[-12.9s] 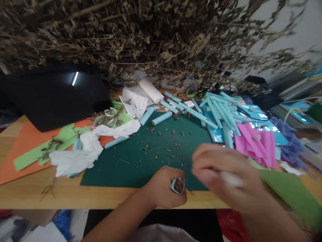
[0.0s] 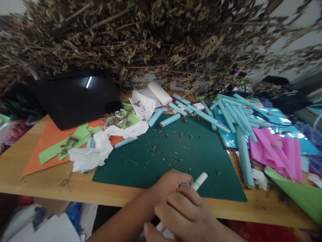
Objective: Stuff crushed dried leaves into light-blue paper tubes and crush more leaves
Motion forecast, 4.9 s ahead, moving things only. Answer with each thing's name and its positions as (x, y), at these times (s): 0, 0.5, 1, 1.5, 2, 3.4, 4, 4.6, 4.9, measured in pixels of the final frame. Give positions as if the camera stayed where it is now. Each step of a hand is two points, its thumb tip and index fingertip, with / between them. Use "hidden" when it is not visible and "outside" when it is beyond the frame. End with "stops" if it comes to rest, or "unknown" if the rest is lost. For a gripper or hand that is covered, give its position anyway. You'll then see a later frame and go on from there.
light-blue paper tube filled with crushed leaves: (184, 185) (185, 188) (185, 192) (181, 193) (183, 193) (182, 155) (183, 150) (188, 153) (192, 147)
thin white stick: (194, 188) (190, 185) (235, 166) (195, 147) (192, 151) (210, 147) stops
left hand: (192, 191)/(186, 194) (192, 185)/(189, 192) (192, 200)/(185, 199) (191, 198)/(184, 196) (194, 197)/(185, 195) (174, 131)/(183, 127) (182, 147)/(186, 134) (200, 164)/(207, 144) (190, 162)/(199, 149)
right hand: (154, 223)/(144, 227) (166, 237)/(145, 232) (266, 186)/(240, 180) (182, 150)/(177, 148) (179, 151)/(175, 147) (176, 172)/(190, 157) (174, 180)/(195, 150) (183, 155)/(180, 147) (187, 150)/(183, 143)

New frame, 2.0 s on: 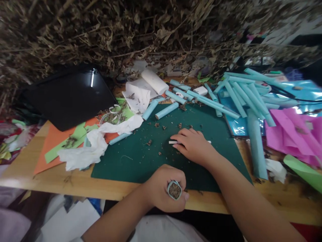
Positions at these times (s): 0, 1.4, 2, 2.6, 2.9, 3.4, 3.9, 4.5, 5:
light-blue paper tube filled with crushed leaves: (174, 190) (168, 151) (167, 146) (174, 148) (182, 141) (179, 138) (180, 136) (181, 131) (177, 132)
thin white stick: (190, 143) (199, 140) stops
left hand: (186, 195)/(176, 193) (155, 125)/(170, 118) (163, 143)/(168, 127) (181, 163)/(187, 140) (175, 159)/(183, 144) (174, 149)/(184, 139) (177, 150)/(183, 130) (177, 143)/(182, 120) (182, 145)/(180, 112)
right hand: (175, 144)/(171, 139) (167, 167)/(173, 154) (165, 177)/(178, 145) (174, 149)/(169, 141) (180, 143)/(174, 136) (180, 141)/(174, 134) (183, 139)/(178, 131) (185, 135)/(180, 127) (183, 138)/(177, 129)

